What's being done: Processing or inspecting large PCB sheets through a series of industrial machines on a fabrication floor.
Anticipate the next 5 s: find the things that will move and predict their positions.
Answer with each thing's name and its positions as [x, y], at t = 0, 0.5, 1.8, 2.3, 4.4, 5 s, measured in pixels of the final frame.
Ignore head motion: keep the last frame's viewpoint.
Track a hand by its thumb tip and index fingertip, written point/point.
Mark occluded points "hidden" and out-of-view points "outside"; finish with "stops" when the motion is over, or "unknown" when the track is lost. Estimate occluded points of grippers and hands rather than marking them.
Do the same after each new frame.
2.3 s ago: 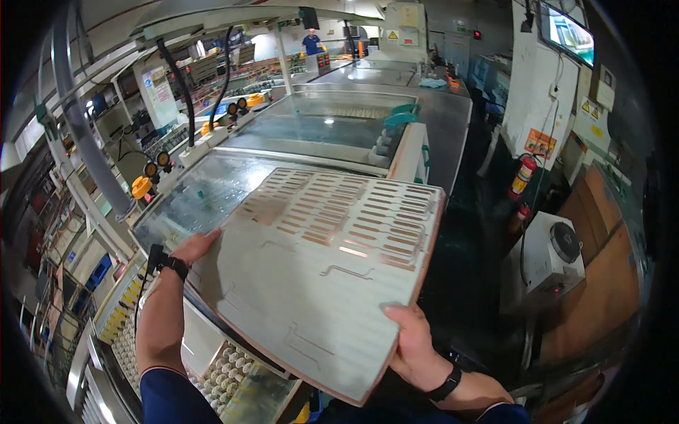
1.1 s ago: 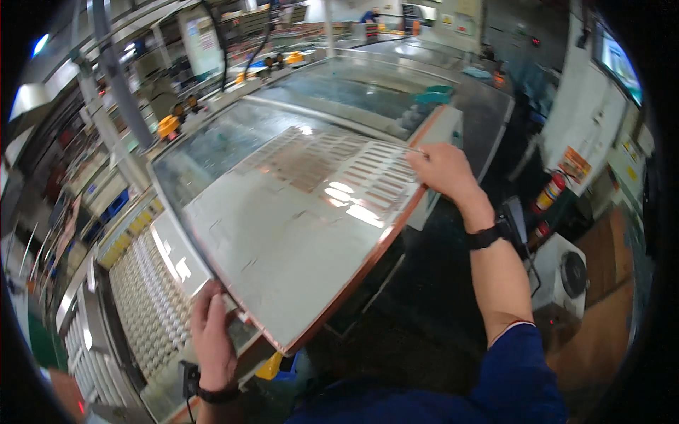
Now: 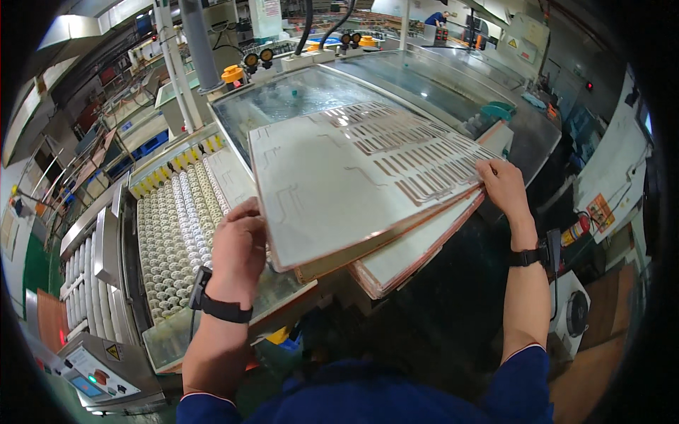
stack of white copper-edged PCB sheets: [393, 238] [408, 241] [406, 249] [413, 249] [388, 202] [391, 204]
white PCB sheet with copper traces: [355, 175] [331, 165] [195, 237] [208, 234] hidden hidden
white PCB sheet with copper traces: hidden [367, 222] [352, 187] [357, 188] [380, 154] [383, 155]
left hand: [261, 222]/[268, 199] [247, 203]/[255, 202] [149, 287]/[151, 288] [160, 285]/[157, 289] [291, 257]/[273, 230] [289, 254]/[275, 230]
right hand: [480, 163]/[486, 172] [466, 151]/[477, 157] [460, 154]/[465, 156] [465, 156]/[470, 156] [462, 154]/[459, 155] [464, 150]/[465, 154]

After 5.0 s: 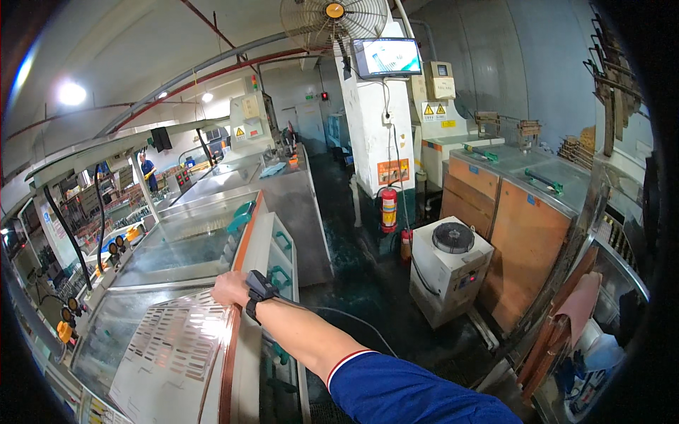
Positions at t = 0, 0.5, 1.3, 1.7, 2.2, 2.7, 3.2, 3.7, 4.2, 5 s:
stack of white copper-edged PCB sheets: [214, 373] [212, 378] [211, 379] [212, 390] [235, 399] [237, 390] [251, 375] [242, 373] [214, 362] [210, 360]
white PCB sheet with copper traces: [170, 353] [168, 355] [166, 356] [170, 369] [171, 369] [172, 375] [170, 380] [151, 389] outside hidden
right hand: [219, 292]/[226, 291] [219, 292]/[228, 290] [217, 291]/[227, 290] [212, 297]/[221, 295] [220, 289]/[234, 285] [221, 287]/[234, 280] [222, 285]/[236, 280] [222, 284]/[236, 278] [224, 282]/[240, 277] [232, 278]/[246, 273]

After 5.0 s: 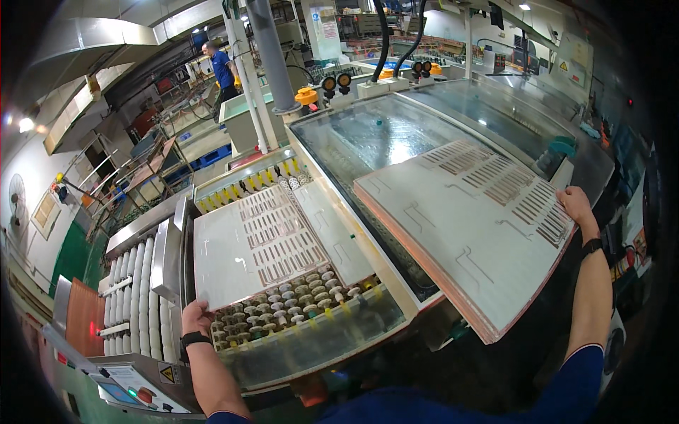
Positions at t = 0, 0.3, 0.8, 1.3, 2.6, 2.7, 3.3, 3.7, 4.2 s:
stack of white copper-edged PCB sheets: [469, 226] [460, 222] [472, 227] [468, 224] [471, 270] [474, 266] [477, 251] [480, 251] [471, 273]
white PCB sheet with copper traces: [255, 246] [244, 249] [266, 241] [276, 235] stops
white PCB sheet with copper traces: [472, 219] [463, 215] [475, 220] [471, 218] [470, 215] [475, 213] [477, 205] [480, 202] [483, 212]
left hand: [204, 302]/[206, 296] [197, 313]/[195, 312] [259, 297]/[238, 284] [276, 289]/[257, 274] [399, 285]/[400, 271] [396, 286]/[396, 270] [387, 299]/[380, 269] [385, 296]/[380, 274] [390, 286]/[396, 273]
right hand: [560, 192]/[565, 199] [550, 185]/[556, 192] [561, 192]/[568, 200] [560, 190]/[561, 191] [542, 190]/[551, 192] [543, 190]/[550, 195] [537, 191]/[542, 194] [539, 191]/[543, 194] [544, 192]/[551, 195]

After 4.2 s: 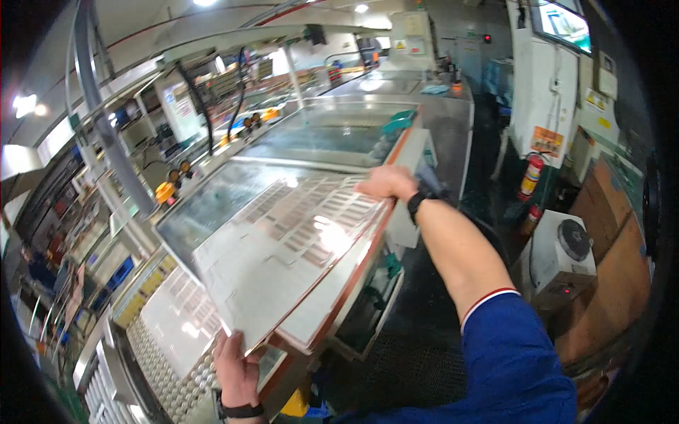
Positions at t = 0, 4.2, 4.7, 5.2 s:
stack of white copper-edged PCB sheets: [324, 291] hidden [369, 254] [330, 246]
white PCB sheet with copper traces: [286, 244] [250, 263] [266, 251] [174, 316]
left hand: [234, 336]/[236, 324] [258, 304]/[256, 288] [234, 323]/[231, 309] [138, 391]/[136, 373]

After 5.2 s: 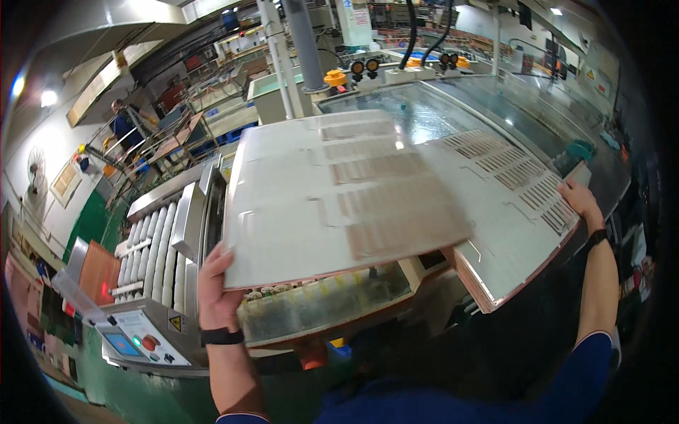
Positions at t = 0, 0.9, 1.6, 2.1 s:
stack of white copper-edged PCB sheets: [493, 217] [475, 213] [460, 210] [479, 215]
white PCB sheet with copper traces: [334, 196] [276, 230] [267, 234] [295, 224]
left hand: [229, 257]/[237, 235] [215, 282]/[218, 281] [224, 277]/[225, 282] [304, 283]/[295, 257]

